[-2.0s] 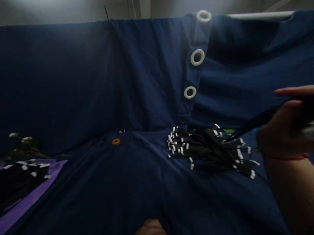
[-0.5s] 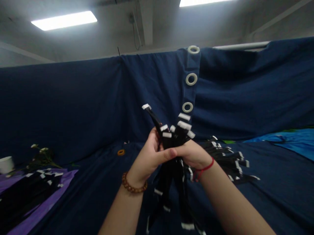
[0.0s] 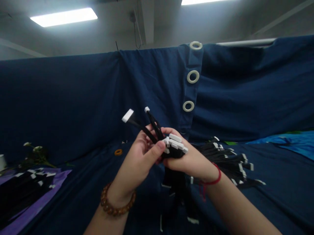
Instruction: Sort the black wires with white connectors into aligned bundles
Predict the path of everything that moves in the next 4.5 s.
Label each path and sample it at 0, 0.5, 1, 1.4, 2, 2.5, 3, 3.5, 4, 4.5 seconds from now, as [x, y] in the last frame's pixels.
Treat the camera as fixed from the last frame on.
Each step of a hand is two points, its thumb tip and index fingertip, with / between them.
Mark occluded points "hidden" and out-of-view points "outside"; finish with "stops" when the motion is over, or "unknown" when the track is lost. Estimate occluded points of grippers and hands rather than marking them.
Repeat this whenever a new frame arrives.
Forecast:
bundle of black wires with white connectors: [176, 168] [173, 173] [172, 168] [165, 177] [164, 176] [161, 174] [155, 170] [153, 162] [155, 169] [153, 169]
left hand: [164, 138]/[161, 125] [160, 140]/[168, 138] [159, 141]/[140, 117] [160, 142]/[168, 141] [169, 162]/[166, 138] [164, 143]/[161, 145] [145, 134]/[139, 142] [146, 131]/[146, 133] [152, 134]/[149, 151] unknown
right hand: [163, 164]/[159, 133] [172, 173]/[163, 163] [166, 161]/[162, 149] [166, 191]/[155, 180] [151, 160]/[154, 143] [156, 179]/[155, 174] [145, 188]/[149, 181] [155, 183]/[153, 181] [151, 185]/[152, 185] unknown

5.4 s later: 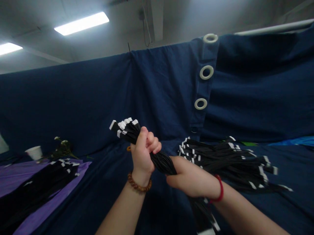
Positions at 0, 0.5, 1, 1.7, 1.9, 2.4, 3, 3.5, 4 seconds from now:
bundle of black wires with white connectors: [164, 164] [167, 174] [160, 169] [166, 164] [163, 167] [171, 176] [173, 177] [175, 181] [177, 177]
left hand: [148, 127]/[145, 142] [152, 151]/[149, 156] [142, 129]/[139, 141] [154, 130]/[151, 137] [165, 135]/[162, 138] [177, 164]/[179, 151] [173, 166]/[163, 123] [182, 170]/[178, 131] [179, 155]/[184, 135]
right hand: [172, 180]/[170, 177] [168, 188]/[162, 183] [162, 187]/[162, 185] [166, 181]/[162, 164] [158, 184]/[152, 160] [161, 169]/[158, 152] [164, 164]/[160, 142] [165, 172]/[158, 148] [165, 158]/[162, 151]

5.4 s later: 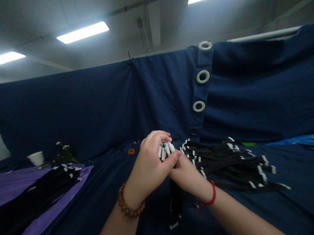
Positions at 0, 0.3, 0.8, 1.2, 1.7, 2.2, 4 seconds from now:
bundle of black wires with white connectors: [176, 183] [177, 183] [176, 180] [176, 178] [187, 167] [168, 161] [163, 156]
left hand: [175, 151]/[172, 142] [179, 155]/[175, 137] [178, 164]/[176, 133] [172, 157]/[171, 131] [185, 175]/[178, 134] [184, 153]/[183, 151] [174, 142]/[173, 144]
right hand: [161, 165]/[158, 154] [166, 162]/[161, 154] [163, 160]/[163, 148] [163, 163]/[162, 148] [179, 145]/[182, 148] [195, 165]/[181, 137] unknown

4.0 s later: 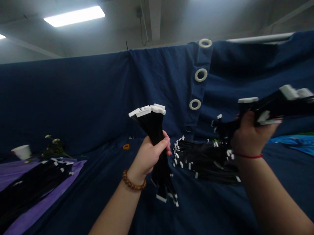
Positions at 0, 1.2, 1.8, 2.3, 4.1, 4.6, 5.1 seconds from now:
bundle of black wires with white connectors: [159, 151] [168, 164] [165, 162] [172, 164] [179, 161] [152, 146] [163, 155]
left hand: [170, 138]/[169, 139] [180, 147]/[176, 136] [168, 136]/[167, 135] [185, 158]/[177, 138] unknown

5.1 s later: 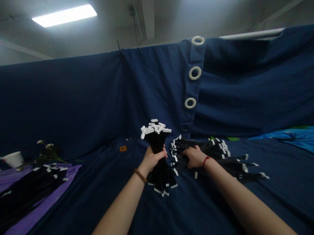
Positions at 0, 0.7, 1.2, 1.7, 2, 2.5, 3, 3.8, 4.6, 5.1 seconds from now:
bundle of black wires with white connectors: [159, 157] [159, 159] [168, 172] [152, 184] [151, 182] [197, 129] [205, 156] hidden hidden hidden
handful of black wires with white connectors: [199, 153] [221, 128] [180, 166] hidden hidden hidden hidden hidden hidden hidden
black ribbon wire with white connectors: hidden hidden hidden hidden hidden hidden hidden hidden [171, 212] [171, 188]
left hand: [167, 152]/[166, 151] [168, 149]/[165, 148] [175, 156]/[171, 144] unknown
right hand: [187, 167]/[183, 157] [210, 120]/[212, 118] [173, 142]/[167, 135] [158, 173]/[151, 147] [150, 213]/[150, 149] [193, 138]/[185, 128] [210, 183]/[204, 154] [214, 161]/[204, 154] [190, 227]/outside [200, 210]/[193, 206]

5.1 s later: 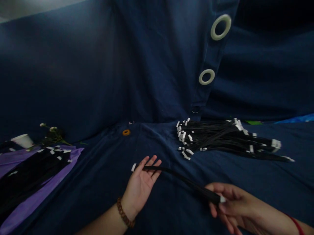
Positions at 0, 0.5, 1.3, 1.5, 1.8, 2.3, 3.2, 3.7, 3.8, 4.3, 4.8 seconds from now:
black ribbon wire with white connectors: [179, 176] [180, 174] [177, 179] [178, 182] [175, 213] outside outside outside outside outside outside
left hand: [146, 161]/[148, 158] [147, 161]/[147, 161] [139, 160]/[140, 160] [141, 161]/[143, 158] [145, 162]/[145, 157] [174, 187]/[169, 185] [184, 215]/[176, 208] [170, 200]/[181, 195] [170, 202]/[182, 202] [174, 205]/[182, 205] [172, 202]/[175, 202]
right hand: [218, 206]/[207, 199] [216, 195]/[206, 184] [217, 208]/[211, 192] [215, 204]/[211, 197] outside/[208, 232] [193, 198]/[192, 192] [180, 204]/[175, 195] [181, 191]/[181, 195] [181, 193]/[181, 196] [181, 195]/[181, 196] [181, 198]/[181, 198]

